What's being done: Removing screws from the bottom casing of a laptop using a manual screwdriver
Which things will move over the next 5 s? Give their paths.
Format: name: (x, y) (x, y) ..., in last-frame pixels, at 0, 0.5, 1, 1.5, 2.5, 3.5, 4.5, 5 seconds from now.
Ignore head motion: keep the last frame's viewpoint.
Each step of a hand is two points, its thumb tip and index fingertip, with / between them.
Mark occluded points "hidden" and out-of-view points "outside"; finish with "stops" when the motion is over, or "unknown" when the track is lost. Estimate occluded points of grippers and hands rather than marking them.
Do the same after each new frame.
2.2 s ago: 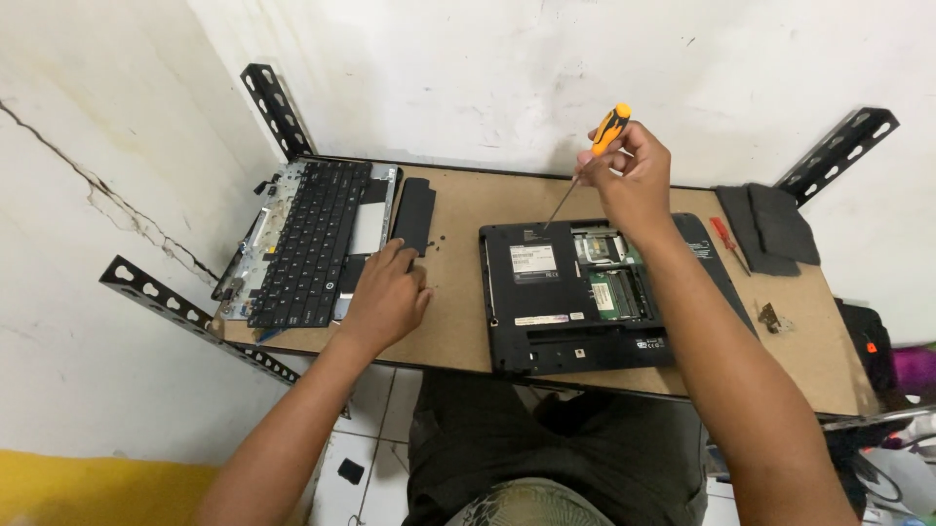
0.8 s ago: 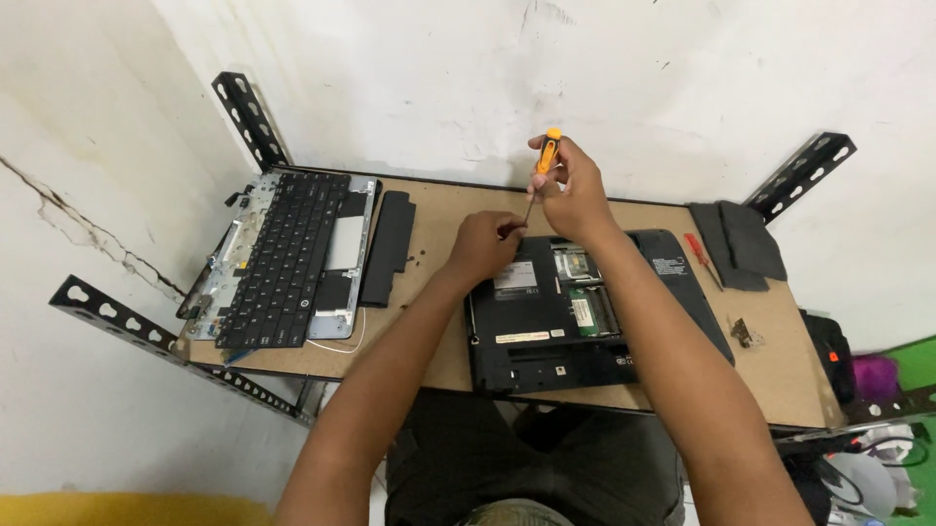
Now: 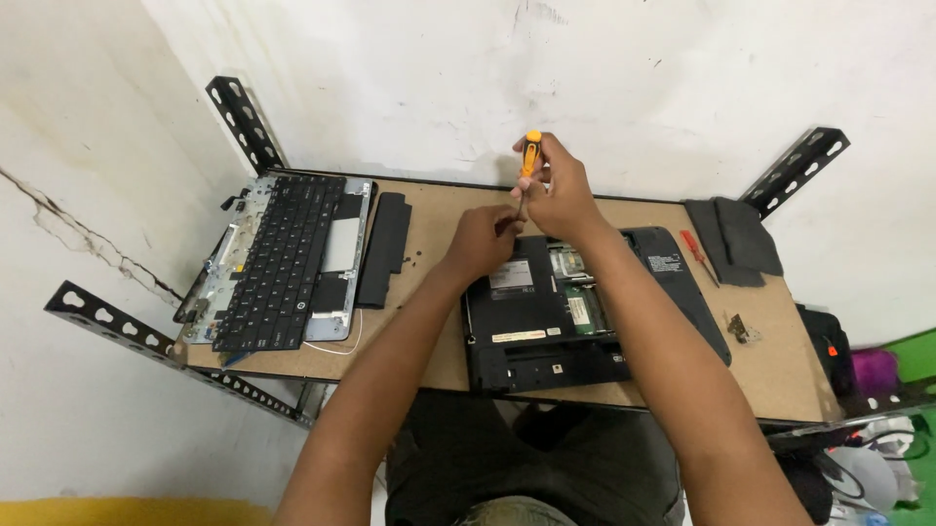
right hand: (526, 175)/(518, 149) (514, 158)/(515, 126) (512, 155)/(516, 118) (516, 155)/(510, 110) (512, 168)/(533, 145) (524, 172)/(520, 151) (526, 181)/(529, 148) (510, 187)/(524, 162)

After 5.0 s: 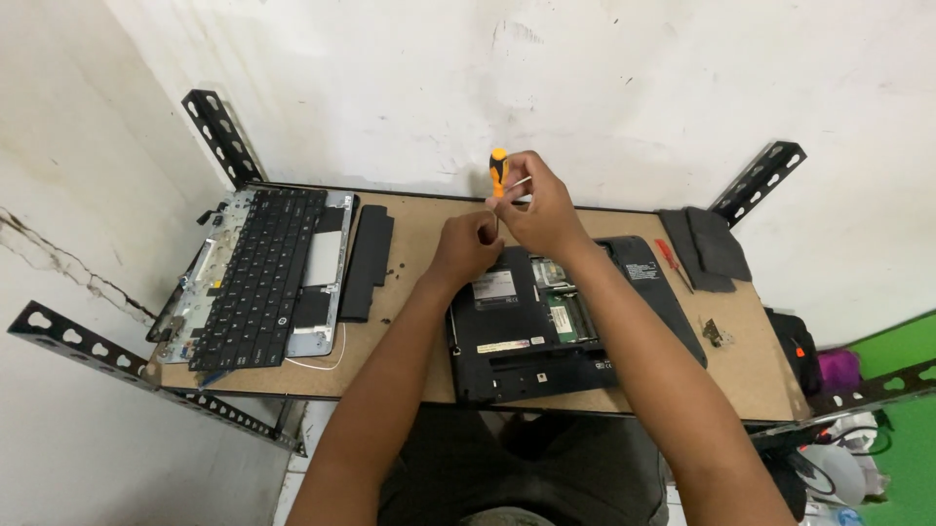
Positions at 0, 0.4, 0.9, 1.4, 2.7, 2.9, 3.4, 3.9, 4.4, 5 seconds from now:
orange and black screwdriver: (497, 187) (507, 192) (518, 195) (518, 191) (516, 188) (510, 187) (508, 188) (511, 188) stops
right hand: (492, 200)/(504, 176) (494, 201)/(511, 185) (504, 199)/(510, 187) (510, 199)/(515, 187) (507, 192)/(510, 186) (507, 192)/(515, 176) (496, 191)/(505, 189) (503, 193)/(515, 166) (510, 193)/(508, 163) (516, 197)/(505, 161)

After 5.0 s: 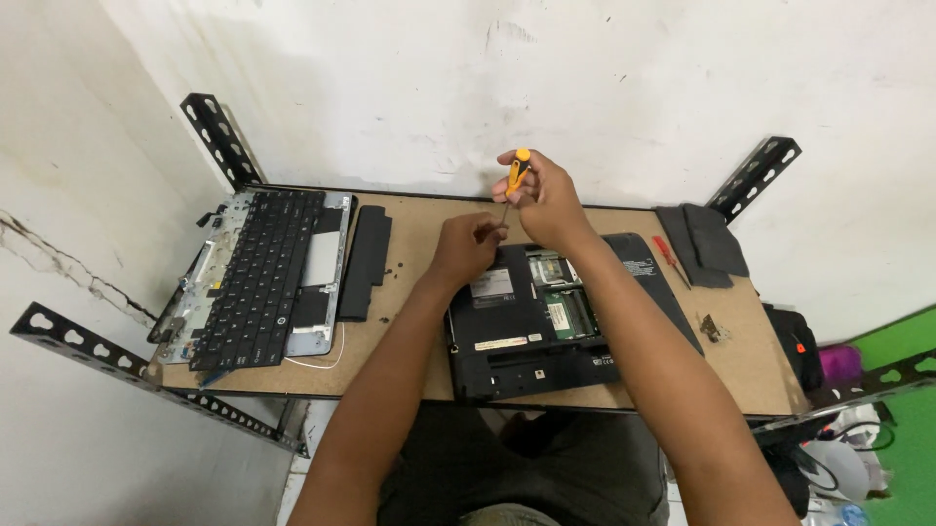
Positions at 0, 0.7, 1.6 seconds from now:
right hand: (513, 194)/(501, 158) (497, 196)/(502, 182) (505, 201)/(509, 194)

